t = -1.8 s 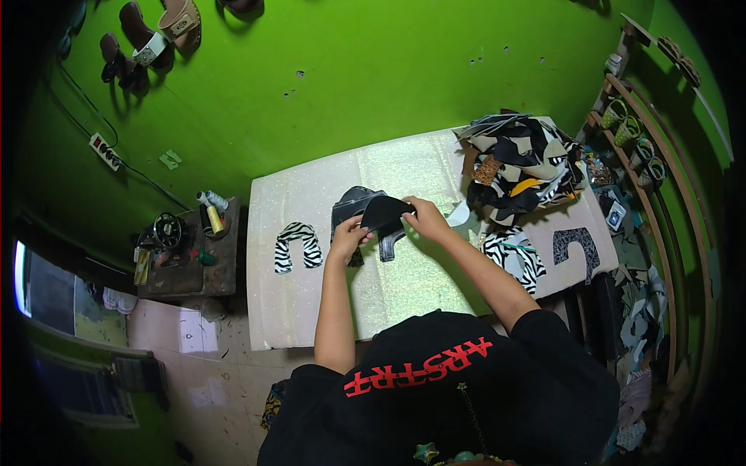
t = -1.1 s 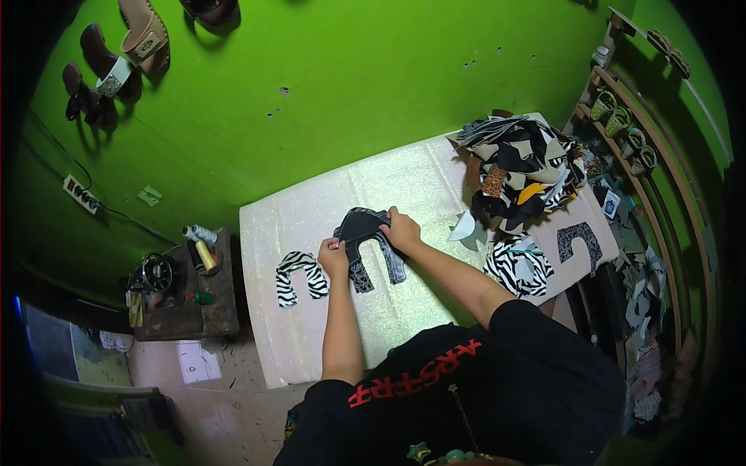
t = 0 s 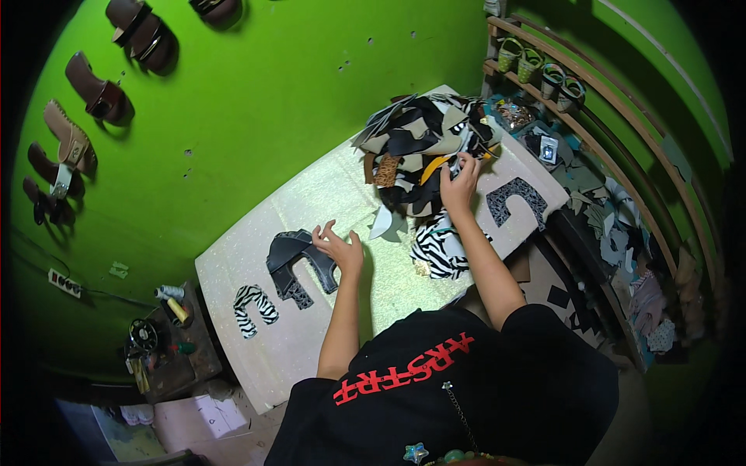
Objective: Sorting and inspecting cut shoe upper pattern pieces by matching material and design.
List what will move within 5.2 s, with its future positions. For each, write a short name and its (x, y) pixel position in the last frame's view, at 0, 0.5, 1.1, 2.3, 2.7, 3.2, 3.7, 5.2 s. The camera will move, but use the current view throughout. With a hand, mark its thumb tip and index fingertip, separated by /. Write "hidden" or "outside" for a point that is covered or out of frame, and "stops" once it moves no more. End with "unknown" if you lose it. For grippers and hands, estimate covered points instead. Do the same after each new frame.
zebra-print upper piece: (457, 167) (465, 143) (461, 166) (492, 160) (514, 156) (461, 237) (446, 243) (446, 248)
light grey U-shaped upper piece: hidden hidden hidden (418, 169) (400, 195) (391, 233) (379, 234) (453, 238)
left hand: (350, 235)/(332, 224) (389, 214)/(373, 201) (436, 189)/(431, 178) (396, 177)/(401, 178) (375, 194)/(392, 194) (389, 237)/(393, 234) (364, 239)/(375, 231) (373, 236)/(371, 229)
right hand: (450, 165)/(459, 156) (458, 155)/(466, 155) (464, 161)/(464, 163) (499, 154)/(494, 151) (525, 160)/(519, 154) (472, 218)/(468, 218) (471, 246)/(476, 236) (455, 232)/(452, 224)

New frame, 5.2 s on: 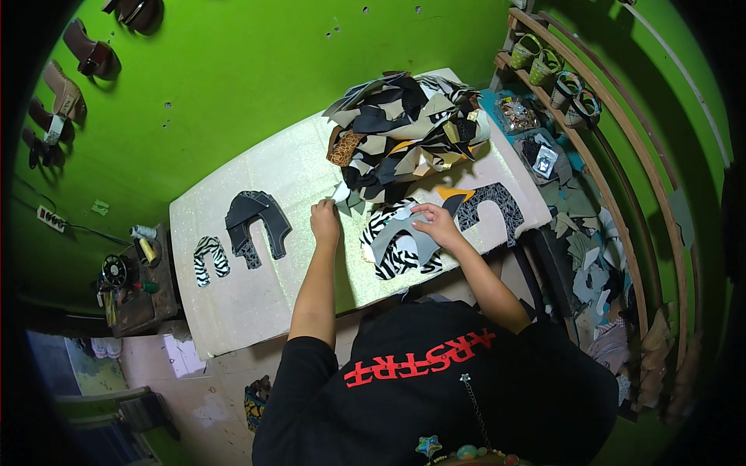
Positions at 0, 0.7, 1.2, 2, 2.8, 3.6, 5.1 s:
light grey U-shaped upper piece: (408, 231) (404, 237) (314, 245) (217, 278) (209, 251) (201, 252) (214, 247)
small pale grey curved piece: (339, 193) (320, 206) (279, 260) (197, 284) (190, 263) (189, 262) (209, 244)
left hand: (333, 209)/(333, 202) (314, 213)/(318, 215) (265, 239)/(270, 242) (209, 277)/(209, 275) (201, 260)/(203, 261) (189, 257)/(194, 257) (212, 254)/(208, 253)
right hand: (412, 225)/(411, 215) (393, 223)/(399, 226) (339, 233)/(325, 233) (240, 273)/(241, 267) (231, 244)/(236, 243) (217, 244)/(224, 240) (223, 244)/(229, 240)

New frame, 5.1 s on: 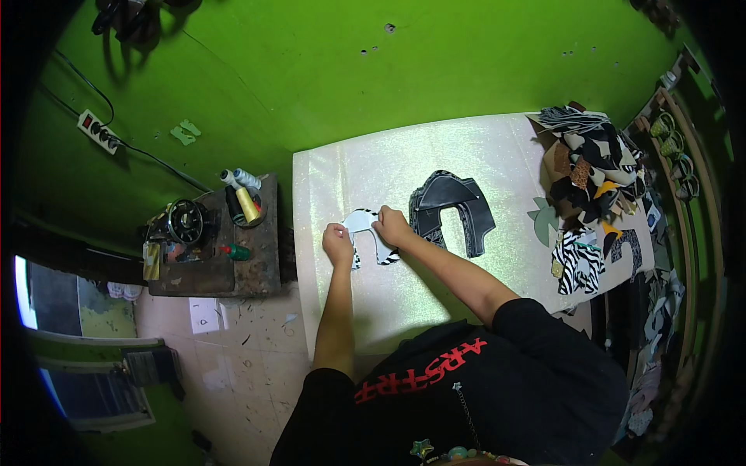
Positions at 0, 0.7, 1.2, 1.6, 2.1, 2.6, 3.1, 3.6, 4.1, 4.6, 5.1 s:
bundle of geometric-print and black upper pieces: (569, 118) (569, 118) (569, 118) (555, 119) (549, 107) (582, 80) (573, 155) (552, 181) (570, 181) (559, 192) (604, 200)
geometric-print U-shaped upper piece: hidden hidden hidden hidden hidden hidden hidden hidden (574, 153) (604, 165) (666, 193)
left hand: (346, 232)/(341, 230) (425, 207)/(399, 192) (553, 191)/(545, 172) (604, 220)/(599, 198) (605, 220)/(599, 203) (583, 169)/(581, 163) (537, 148)/(559, 138) (542, 200)/(547, 168) (563, 199)/(569, 199) (549, 193)/(561, 189) (597, 206)/(602, 195)
right hand: (373, 223)/(382, 220) (521, 203)/(527, 205) (591, 153)/(602, 141) (572, 122)/(570, 102) (571, 109)/(567, 105) (608, 82)/(599, 69) (620, 168)/(611, 164) (610, 184)/(604, 169) (597, 195)/(608, 178) (624, 179)/(622, 168) (683, 210)/(683, 204)

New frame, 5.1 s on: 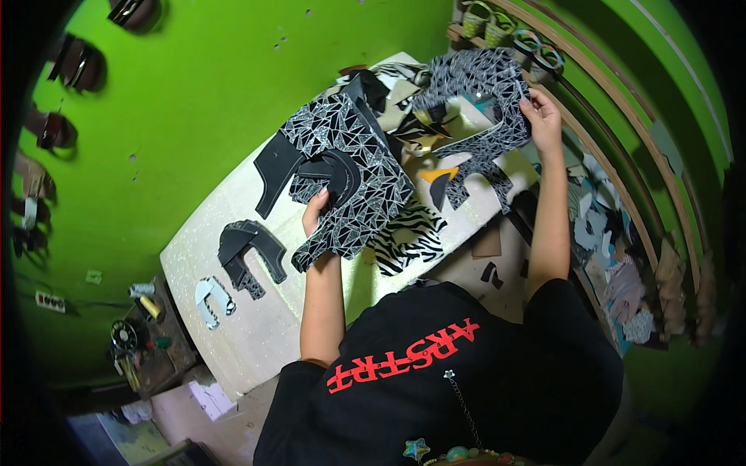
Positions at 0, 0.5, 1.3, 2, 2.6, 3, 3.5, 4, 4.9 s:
yellow triangular piece: (437, 175) (437, 175) (378, 194) (320, 215) (332, 215) (341, 216) stops
dark half-moon piece: (439, 189) (439, 189) (433, 196) (320, 237) (324, 238) (327, 238) stops
bundle of geometric-print and black upper pieces: (344, 175) (372, 177) (293, 198) (242, 229) (316, 177) (366, 164) (407, 151) (375, 149) (378, 156)
geometric-print U-shaped upper piece: (490, 93) (489, 190) (494, 164) (494, 164) (494, 164) (494, 164) (494, 164) (494, 164) hidden
geometric-print U-shaped upper piece: hidden hidden hidden hidden (331, 152) (398, 136) (458, 132) (466, 149) (511, 154)
black U-shaped upper piece: hidden hidden hidden hidden (262, 200) (327, 180) (370, 146) (363, 140) (370, 141)
left hand: (320, 194)/(332, 175) (352, 191)/(361, 172) (270, 213)/(280, 190) (226, 249)/(233, 227) (317, 201)/(336, 189) (373, 187)/(388, 179) (433, 174)/(426, 158) (407, 168)/(393, 159) (397, 170)/(380, 165)
right hand: (520, 100)/(517, 92) (501, 168)/(491, 164) (442, 186)/(438, 181) (332, 224)/(330, 213) (360, 176)/(361, 157) (406, 164)/(422, 138) (460, 161)/(466, 146) (468, 153)/(468, 150) (424, 163)/(431, 143)

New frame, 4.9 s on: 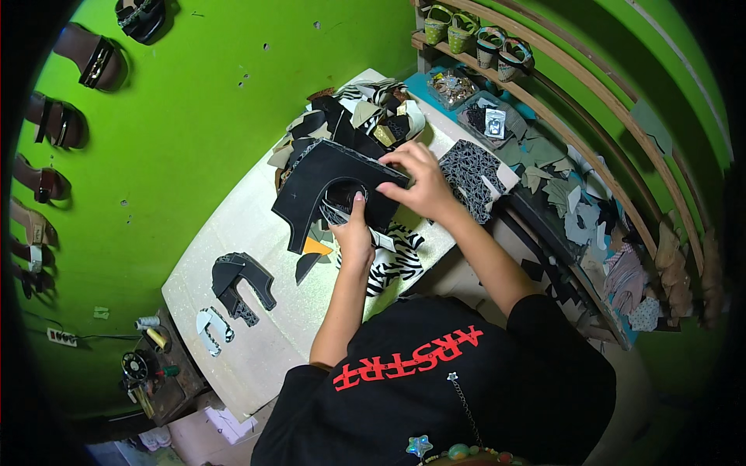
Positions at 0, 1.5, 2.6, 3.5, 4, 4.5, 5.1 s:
bundle of geometric-print and black upper pieces: (338, 184) (349, 176) (343, 186) (446, 192) (458, 190) stops
black U-shaped upper piece: (330, 170) (459, 180) (459, 180) hidden hidden hidden hidden
black U-shaped upper piece: hidden (360, 163) (362, 177) (456, 181) (458, 169) (453, 167) (453, 192)
left hand: (360, 195)/(346, 190) (357, 203)/(355, 200) (301, 202)/(341, 191) (427, 208)/(444, 207) (413, 219)/(414, 217) (398, 219)/(385, 208) (422, 224)/(420, 200)
right hand: (381, 186)/(388, 165) (366, 181)/(369, 151) (407, 198)/(415, 187) (476, 182)/(488, 163) (480, 183)/(495, 157) (473, 177)/(485, 166) (485, 178)/(484, 173)

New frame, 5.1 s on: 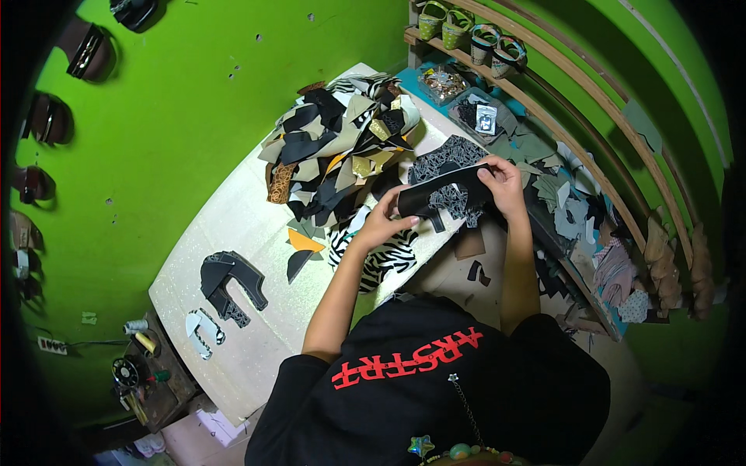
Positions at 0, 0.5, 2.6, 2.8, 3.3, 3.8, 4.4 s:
black U-shaped upper piece: (445, 186) (338, 218) (225, 266) stops
left hand: (416, 219)/(413, 194) (319, 263)/(324, 258) (233, 285)/(206, 258) (231, 282)/(205, 256) (232, 289)/(192, 260) (310, 269)/(290, 249) (376, 250)/(374, 236)
right hand: (479, 172)/(478, 167) (361, 212)/(358, 193) (242, 277)/(214, 245) (239, 273)/(214, 241) (240, 285)/(216, 247) (321, 270)/(321, 240) (391, 202)/(403, 177)

